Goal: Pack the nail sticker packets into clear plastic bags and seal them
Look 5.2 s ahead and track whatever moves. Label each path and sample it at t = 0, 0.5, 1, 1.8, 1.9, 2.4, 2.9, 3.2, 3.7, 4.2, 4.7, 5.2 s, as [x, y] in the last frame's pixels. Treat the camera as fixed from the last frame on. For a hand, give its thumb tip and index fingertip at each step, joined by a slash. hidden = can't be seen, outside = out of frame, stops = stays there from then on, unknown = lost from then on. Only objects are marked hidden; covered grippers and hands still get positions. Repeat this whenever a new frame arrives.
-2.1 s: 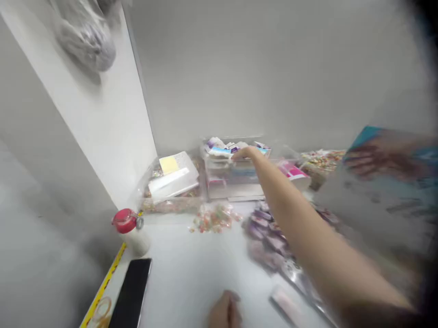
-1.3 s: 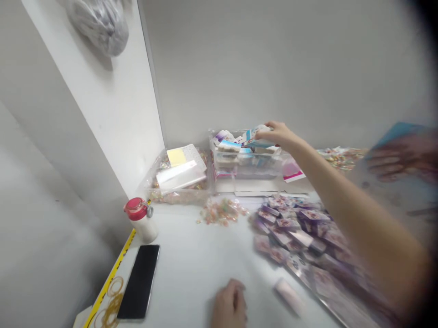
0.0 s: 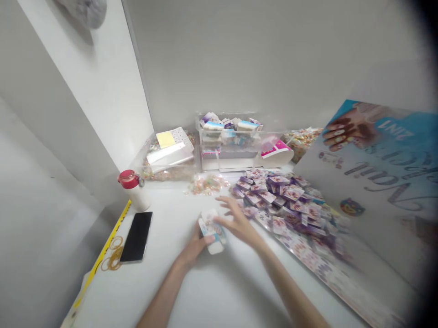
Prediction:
stack of flat blue and white cartons: [212, 232] [199, 220] [198, 223] [196, 222] [196, 223] [197, 222] [196, 222] [203, 227] [218, 243] [177, 209] [166, 205] [167, 206]
left hand: [213, 236]/[208, 217] [203, 225]/[188, 212] [209, 228]/[186, 211] [189, 216]/[195, 215] [188, 216]/[198, 217] [187, 217]/[198, 218] [187, 219]/[196, 216] [201, 222]/[207, 221] [219, 248]/[217, 220] [187, 213]/[176, 195] [189, 208]/[177, 191] [199, 221]/[203, 213]
right hand: [217, 218]/[216, 204] [213, 224]/[209, 226] [214, 230]/[209, 231] [220, 240]/[221, 246] [221, 243]/[221, 250] [220, 256]/[223, 267] [216, 261]/[219, 273] [233, 233]/[235, 247] [229, 202]/[229, 213] [232, 210]/[229, 220] [229, 218]/[223, 226] [225, 221]/[222, 232]

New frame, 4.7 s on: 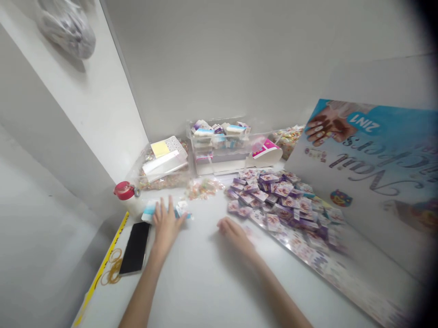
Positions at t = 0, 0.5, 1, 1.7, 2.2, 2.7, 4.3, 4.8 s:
stack of flat purple and white cartons: [201, 125] [201, 125] [201, 125] [201, 125] [201, 125] [201, 125] [203, 122] [199, 98]
left hand: [185, 214]/[172, 199] [196, 225]/[199, 218] [193, 222]/[198, 215] [177, 211]/[180, 210] [211, 241]/[218, 241] [121, 246]/[122, 244] [211, 125]/[204, 120] [199, 102]/[192, 98]
right hand: [222, 220]/[219, 228] [219, 223]/[217, 234] [219, 225]/[218, 236] [219, 228]/[217, 237] [214, 238]/[211, 249] [215, 231]/[211, 233] unknown

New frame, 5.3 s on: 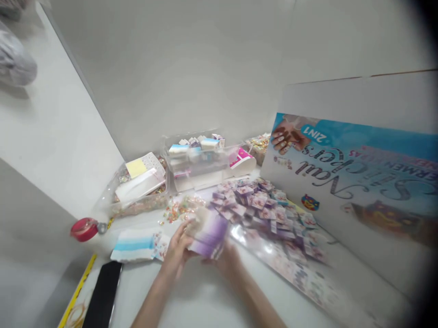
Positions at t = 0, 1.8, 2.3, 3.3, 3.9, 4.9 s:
stack of flat purple and white cartons: [208, 233] [170, 262] [176, 259] [179, 280] [181, 281] [171, 313]
right hand: [225, 244]/[210, 228] [193, 273]/[196, 276] [194, 273]/[200, 275] [209, 296]/[215, 308] [206, 295]/[210, 305] [219, 244]/[218, 249]

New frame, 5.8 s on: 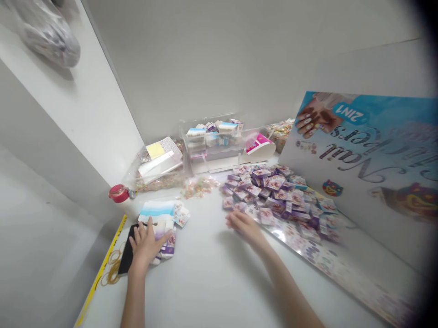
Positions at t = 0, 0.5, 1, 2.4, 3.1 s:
left hand: [169, 231]/[149, 220] [188, 237]/[180, 219] [194, 255]/[193, 255] [197, 254]/[197, 234] [168, 236]/[173, 231]
right hand: [229, 214]/[227, 220] [217, 227]/[218, 237] [196, 252]/[195, 259] [221, 231]/[218, 234] [219, 233]/[215, 236]

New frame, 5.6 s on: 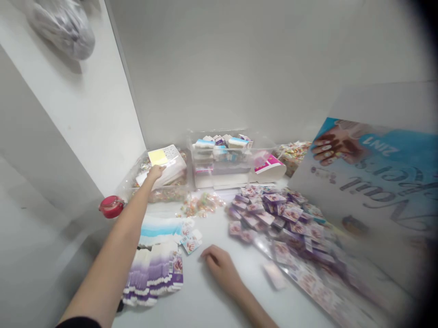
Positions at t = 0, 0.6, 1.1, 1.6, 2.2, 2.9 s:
clear plastic bag: [166, 171] [217, 228] [234, 304] outside outside outside
left hand: [168, 164]/[165, 162] [205, 233]/[213, 229] outside/[214, 276] outside [244, 315]/[250, 318] [232, 321]/[237, 314]
right hand: [211, 258]/[203, 260] [252, 245]/[231, 229] [269, 294]/[253, 276] [280, 298]/[281, 278] [277, 316]/[283, 285] [279, 317]/[267, 298]

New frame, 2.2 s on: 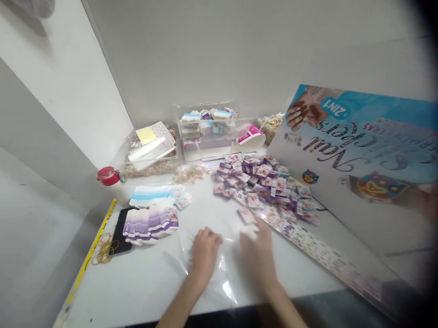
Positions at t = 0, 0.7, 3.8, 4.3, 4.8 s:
clear plastic bag: [218, 260] [219, 263] [208, 261] [217, 266] [210, 271]
small purple nail sticker packet: [246, 216] [246, 216] [219, 235] [213, 236] [210, 236]
left hand: [220, 239]/[225, 241] [212, 241]/[216, 239] [221, 250]/[227, 241] [266, 304]/[264, 286] [282, 311]/[265, 280]
right hand: [242, 234]/[248, 217] [243, 235]/[237, 227] [225, 243]/[216, 231] [211, 245]/[209, 234] [214, 245]/[207, 227]

